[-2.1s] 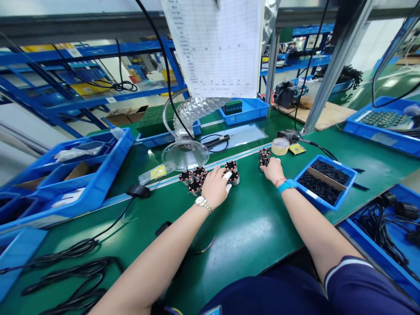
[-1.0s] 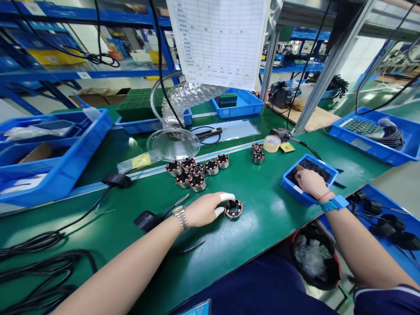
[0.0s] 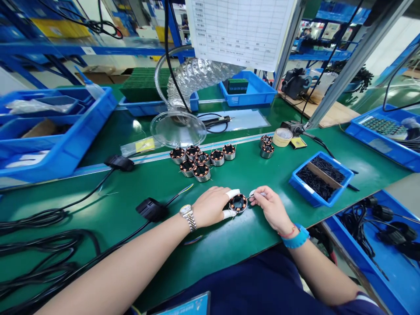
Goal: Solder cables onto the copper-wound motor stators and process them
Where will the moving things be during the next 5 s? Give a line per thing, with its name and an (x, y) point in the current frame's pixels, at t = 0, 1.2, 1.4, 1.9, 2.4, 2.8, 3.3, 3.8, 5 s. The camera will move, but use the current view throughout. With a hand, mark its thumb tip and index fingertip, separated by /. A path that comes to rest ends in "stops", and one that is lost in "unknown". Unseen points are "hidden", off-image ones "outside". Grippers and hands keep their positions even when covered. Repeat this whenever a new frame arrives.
left hand: (236, 214)/(240, 196) (232, 214)/(241, 198) (224, 214)/(230, 195) (228, 194)/(224, 201) (225, 197)/(222, 195) (225, 193)/(225, 194) (225, 208)/(228, 202) (222, 205)/(220, 201) (226, 196)/(222, 198)
right hand: (255, 194)/(254, 195) (245, 199)/(246, 196) (249, 209)/(244, 192) (235, 218)/(235, 198) (235, 218)/(236, 199) (234, 218)/(236, 200) (235, 218)/(236, 200) (234, 218)/(237, 201) (226, 216)/(231, 197)

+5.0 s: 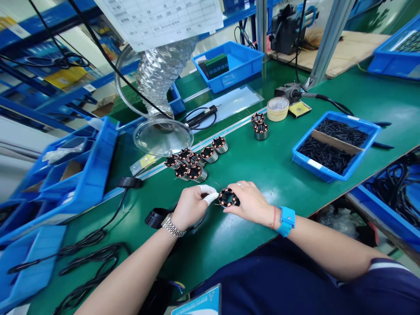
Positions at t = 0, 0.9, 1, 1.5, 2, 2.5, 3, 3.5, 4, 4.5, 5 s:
copper-wound motor stator: (228, 198) (228, 199) (228, 199) (227, 201) (227, 201) (229, 201) (250, 140) (249, 132) stops
copper-wound motor stator: (220, 144) (220, 144) (220, 144) (220, 144) (220, 144) (220, 144) (220, 144) (220, 144) (230, 176) (226, 201) (225, 201)
left hand: (218, 195)/(217, 196) (217, 207)/(221, 204) (218, 206)/(221, 206) (203, 199)/(204, 195) (211, 196)/(207, 199) (210, 194)/(209, 197) (210, 192)/(210, 184) (209, 192)/(211, 183) (214, 202)/(217, 185) (226, 217)/(228, 188) (231, 222)/(229, 192)
right hand: (223, 214)/(227, 193) (224, 213)/(227, 194) (224, 214)/(228, 194) (225, 216)/(228, 196) (225, 216)/(228, 196) (226, 215)/(227, 195) (247, 148)/(255, 137) (230, 148)/(228, 138) (243, 173)/(231, 170) (311, 152)/(306, 153) (307, 143)/(310, 142)

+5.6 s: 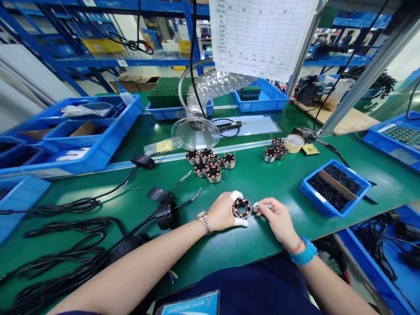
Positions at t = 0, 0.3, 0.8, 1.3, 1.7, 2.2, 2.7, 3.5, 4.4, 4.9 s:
left hand: (250, 228)/(243, 202) (250, 228)/(243, 202) (250, 228)/(244, 202) (247, 231)/(245, 205) (237, 219)/(241, 193) (239, 198)/(238, 198) (237, 197)/(234, 195) (233, 207)/(230, 210) (231, 215)/(231, 216) (230, 220)/(232, 211)
right hand: (259, 204)/(258, 206) (258, 207)/(257, 208) (255, 207)/(252, 211) (250, 207)/(250, 202) (256, 209)/(254, 198) (239, 222)/(240, 202) (240, 223)/(240, 203) (240, 224)/(241, 204) (234, 224)/(241, 207) (234, 224)/(242, 208)

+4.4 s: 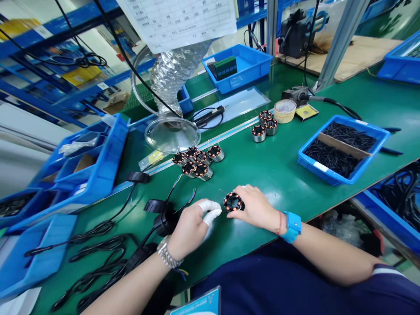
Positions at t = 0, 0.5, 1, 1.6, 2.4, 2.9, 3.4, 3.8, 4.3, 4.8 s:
copper-wound motor stator: (232, 202) (233, 202) (232, 203) (232, 203) (233, 203) (232, 203) (259, 159) (261, 136) (254, 133) (254, 133)
copper-wound motor stator: (203, 171) (203, 171) (203, 171) (203, 171) (203, 171) (203, 171) (203, 171) (204, 170) (223, 186) (230, 191)
left hand: (220, 211)/(221, 211) (221, 215)/(222, 205) (213, 204)/(211, 198) (217, 198)/(214, 203) (224, 204)/(223, 204) (217, 201)/(216, 200) (203, 181)/(203, 170) (203, 178)/(204, 172) (216, 196)/(224, 188) (232, 204)/(227, 178)
right hand: (228, 218)/(233, 198) (227, 218)/(234, 199) (227, 218)/(235, 199) (227, 219)/(234, 199) (227, 219)/(235, 199) (227, 218)/(234, 199) (253, 167)/(262, 151) (257, 145)/(269, 130) (272, 140)/(273, 138) (320, 154)/(319, 154)

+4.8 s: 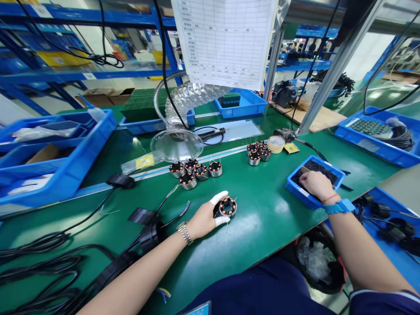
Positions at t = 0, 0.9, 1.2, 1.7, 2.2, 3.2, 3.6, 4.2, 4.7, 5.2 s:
left hand: (229, 219)/(227, 193) (231, 222)/(230, 198) (231, 222)/(230, 199) (232, 225)/(232, 201) (232, 226)/(232, 201) (231, 229)/(232, 200) (216, 216)/(216, 213) (219, 204)/(217, 204) (219, 221)/(222, 215) (218, 218)/(218, 218)
right hand: (301, 182)/(300, 182) (306, 181)/(305, 182) (300, 179)/(299, 179) (244, 200)/(245, 201) (239, 204)/(240, 205) (236, 206)/(234, 202) (235, 229)/(228, 200) (225, 229)/(227, 209) stops

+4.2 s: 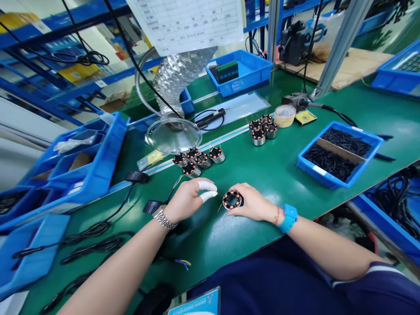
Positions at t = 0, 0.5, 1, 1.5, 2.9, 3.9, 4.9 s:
copper-wound motor stator: (232, 199) (233, 201) (231, 201) (231, 202) (232, 200) (230, 201) (270, 139)
left hand: (217, 193)/(217, 192) (220, 209)/(224, 202) (219, 206)/(220, 205) (222, 207)/(221, 208) (227, 214)/(222, 218) (215, 203)/(221, 203) (214, 161)/(215, 155)
right hand: (228, 216)/(229, 195) (229, 215)/(230, 195) (227, 216)/(230, 197) (226, 216)/(230, 197) (227, 208)/(233, 198) (225, 215)/(233, 197) (273, 147)/(276, 138)

